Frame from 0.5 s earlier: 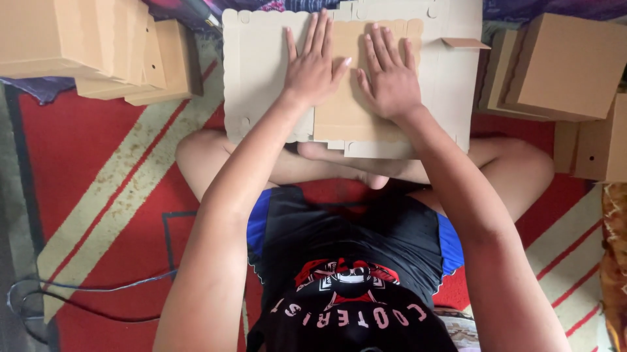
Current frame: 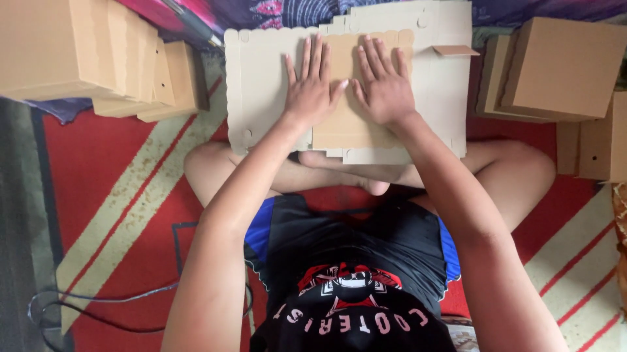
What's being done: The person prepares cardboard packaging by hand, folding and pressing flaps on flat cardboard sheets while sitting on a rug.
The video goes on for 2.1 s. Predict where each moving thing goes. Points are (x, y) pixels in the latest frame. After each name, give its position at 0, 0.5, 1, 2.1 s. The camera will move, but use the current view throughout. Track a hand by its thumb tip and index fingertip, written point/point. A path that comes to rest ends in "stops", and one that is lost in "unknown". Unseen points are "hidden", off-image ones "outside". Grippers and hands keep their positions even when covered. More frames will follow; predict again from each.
folded cardboard box blank with scalloped edges: (318, 91) (317, 101) (316, 93) (314, 106)
left hand: (348, 80)/(328, 43) (334, 164)/(317, 122) (336, 90)/(319, 57) (333, 158)/(316, 122)
right hand: (351, 81)/(359, 45) (351, 87)/(357, 51) (349, 84)/(357, 49) (347, 95)/(354, 57)

